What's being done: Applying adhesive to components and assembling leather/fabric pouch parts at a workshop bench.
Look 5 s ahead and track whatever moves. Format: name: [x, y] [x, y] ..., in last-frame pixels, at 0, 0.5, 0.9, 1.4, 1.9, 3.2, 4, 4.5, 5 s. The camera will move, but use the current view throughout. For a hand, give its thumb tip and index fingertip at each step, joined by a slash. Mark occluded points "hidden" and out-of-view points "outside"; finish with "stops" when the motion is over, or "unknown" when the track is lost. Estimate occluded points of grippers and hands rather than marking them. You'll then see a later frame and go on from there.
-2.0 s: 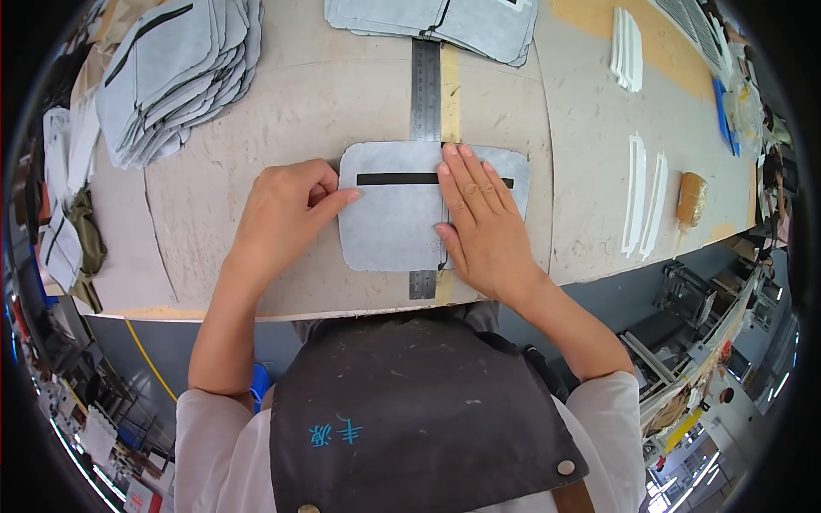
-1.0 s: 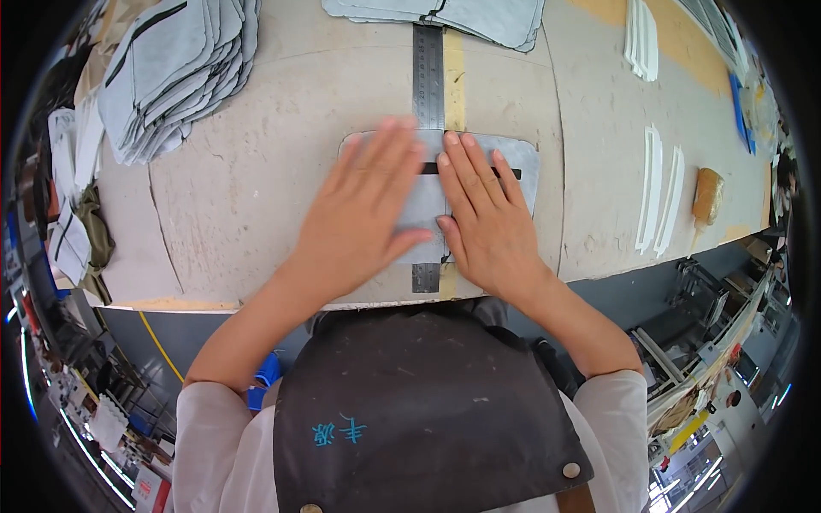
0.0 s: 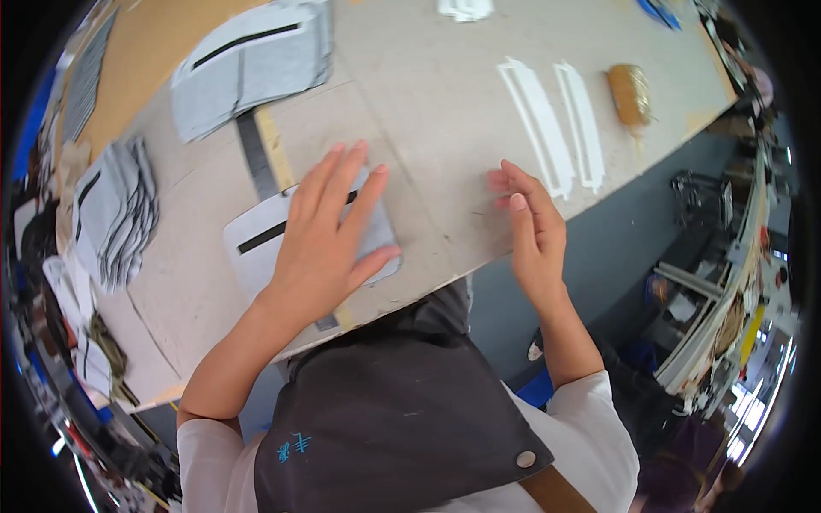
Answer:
white slotted reinforcement strip: [539, 126] [533, 108] [538, 107] [344, 183] [293, 224] [305, 205] [305, 204] [298, 206] [295, 208]
left hand: [387, 250]/[386, 178] [547, 205]/[553, 184] [537, 163]/[537, 154] [257, 205]/[258, 193] [248, 258]/[237, 268] [251, 232]/[242, 237] [252, 231]/[245, 236] [252, 232]/[244, 237] [256, 234]/[245, 245]
right hand: [509, 197]/[505, 163] [593, 208]/[565, 191] [589, 197]/[567, 175] [439, 181]/[434, 148] [376, 185]/[381, 183] [391, 166]/[398, 169] [393, 165]/[400, 168] unknown

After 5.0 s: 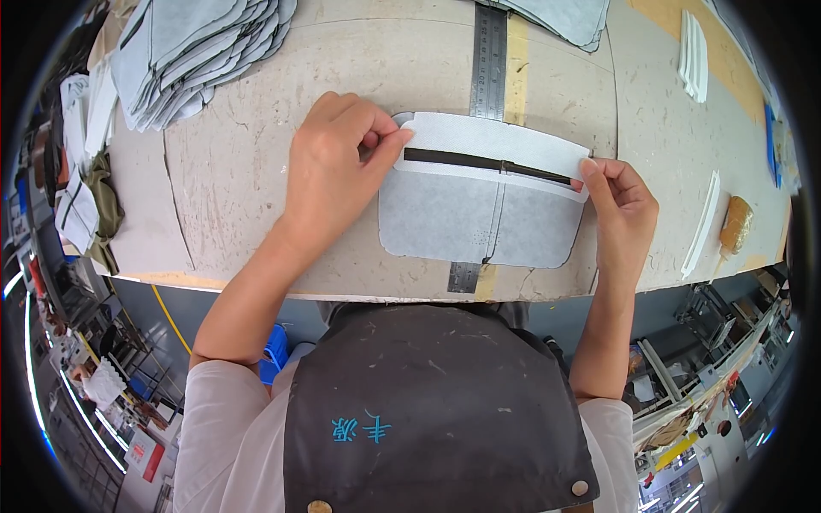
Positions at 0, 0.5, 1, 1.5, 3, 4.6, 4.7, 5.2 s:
white slotted reinforcement strip: [495, 145] [492, 146] [490, 142] [489, 141] [489, 140] [511, 141] [510, 142] [495, 139]
left hand: [400, 137]/[383, 143] [391, 135]/[379, 139] [388, 132]/[373, 138] [386, 133]/[374, 139] [386, 136]/[370, 141] [501, 190]/[513, 178] [504, 187]/[511, 178] [473, 178]/[478, 164]

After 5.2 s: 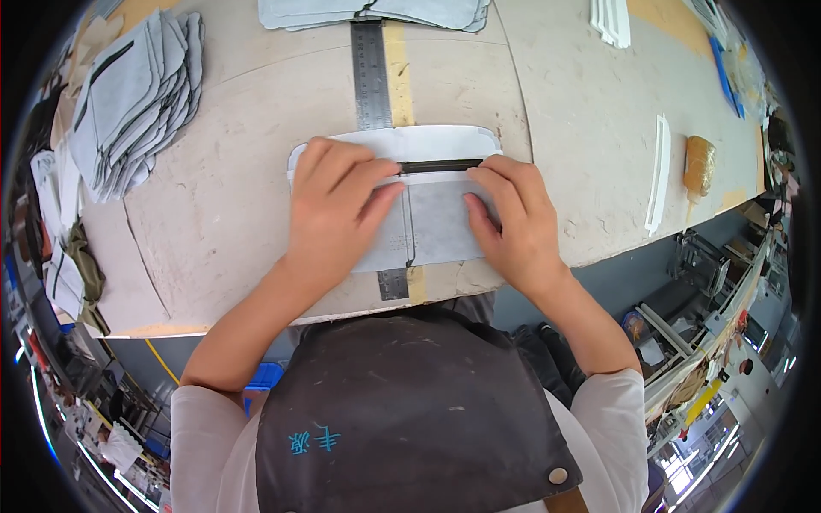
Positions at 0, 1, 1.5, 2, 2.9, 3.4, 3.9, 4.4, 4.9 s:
white slotted reinforcement strip: [404, 145] [399, 147] [399, 147] [399, 147] [399, 147] [419, 151] [440, 189] [448, 142] [442, 142]
left hand: [392, 188]/[389, 174] [337, 204]/[341, 186] [388, 239]/[407, 200] [387, 234]/[407, 195] [336, 186]/[344, 157] [386, 152]/[388, 137] [393, 207]/[399, 189] [424, 138]/[401, 130] [436, 126]/[409, 126]
right hand: [474, 198]/[471, 177] [442, 208]/[432, 185] [442, 223]/[426, 190] [440, 220]/[423, 183] [513, 149]/[500, 136] [424, 119]/[427, 113] [440, 127]/[442, 121] [467, 184]/[462, 170] [463, 191]/[456, 172]

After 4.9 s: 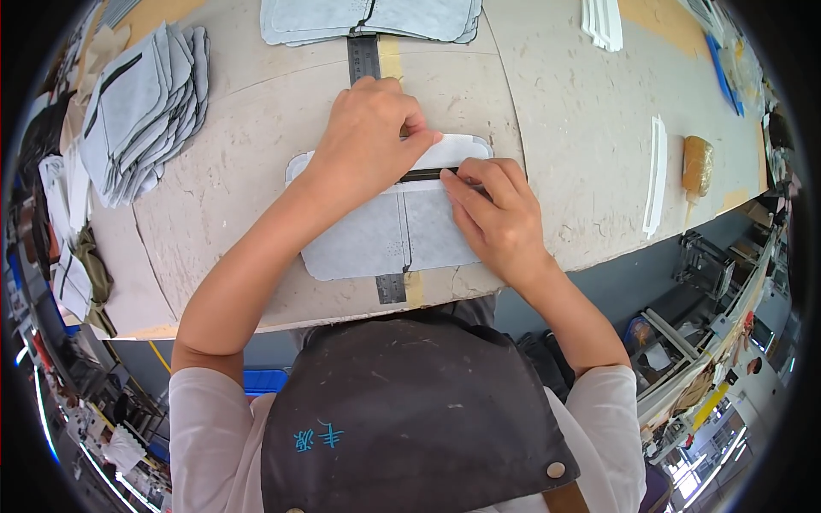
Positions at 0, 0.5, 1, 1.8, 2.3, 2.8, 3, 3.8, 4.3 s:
white slotted reinforcement strip: [436, 151] [436, 149] [391, 156] [377, 159] [377, 159] [377, 159] [377, 159] [397, 160] [372, 164]
left hand: [431, 136]/[406, 136] [419, 140]/[400, 135] [387, 137]/[374, 128] [385, 235]/[374, 157] [358, 242]/[342, 166] [310, 257]/[312, 202] [312, 248]/[314, 205] [333, 168]/[328, 162] [272, 194]/[278, 191]
right hand: [459, 198]/[451, 179] [459, 199]/[447, 172] [452, 197]/[419, 162] [441, 197]/[409, 164] [440, 209]/[423, 154] [486, 222]/[482, 162] [491, 221]/[481, 167] [489, 169]/[486, 145] [480, 176]/[479, 150]

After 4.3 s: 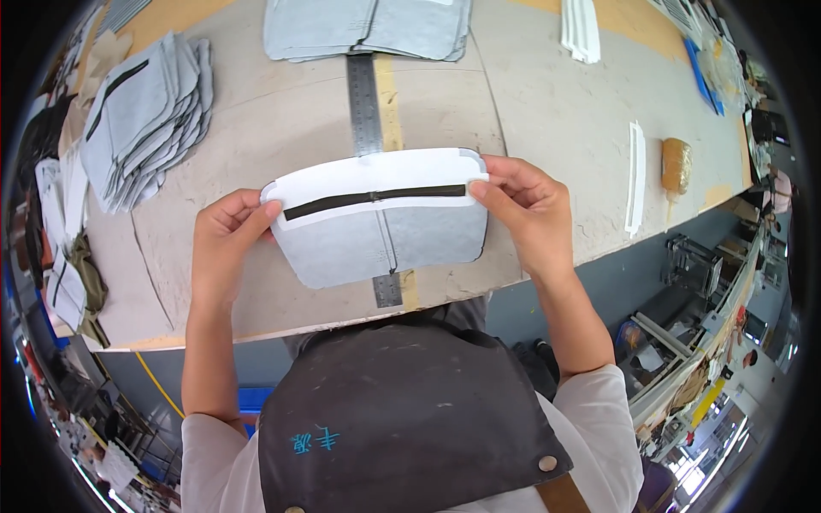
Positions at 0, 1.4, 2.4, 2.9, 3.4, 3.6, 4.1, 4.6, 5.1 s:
grey pouch panel with black slit: [381, 223] [386, 209] [382, 22] stops
white slotted reinforcement strip: [375, 174] [372, 161] outside stops
grey pouch panel with black slit: [127, 109] [127, 109] [303, 128] [392, 209] [397, 215] [403, 212] [389, 221] [398, 210] [398, 210]
left hand: [276, 203]/[281, 202] [297, 198]/[298, 173] [312, 187]/[297, 144] [302, 179]/[304, 187] [306, 174]/[303, 189] [333, 179]/[317, 190] [315, 197]/[296, 205] [311, 193]/[294, 192] [366, 245]/[342, 172]
right hand: [473, 186]/[471, 163] [484, 165]/[478, 149] [380, 64]/[333, 76] [475, 152]/[444, 156] [486, 161]/[496, 195] [487, 165]/[491, 144] [408, 237]/[401, 177] [407, 235]/[399, 178] unknown

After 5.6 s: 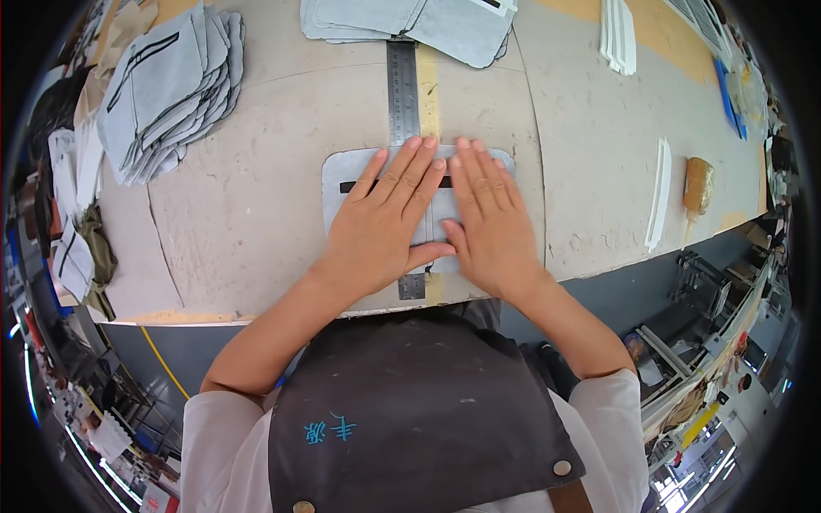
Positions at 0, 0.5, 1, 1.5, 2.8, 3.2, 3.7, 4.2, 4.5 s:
white slotted reinforcement strip: [659, 192] [659, 192] [659, 192] [666, 180] [411, 180] [411, 171] [419, 163] stops
left hand: [445, 249]/[437, 161] [421, 257]/[425, 163] [616, 240]/[636, 224] [640, 224]/[642, 216] [305, 176]/[302, 182] [307, 171]/[300, 178] [335, 167]/[324, 173] stops
right hand: [443, 224]/[448, 166] [526, 216]/[552, 168] [653, 262]/[639, 240] [655, 251]/[645, 230] [495, 197]/[501, 181] [510, 177]/[521, 176] [507, 167]/[510, 169] [510, 160]/[511, 167] [512, 159]/[512, 168]

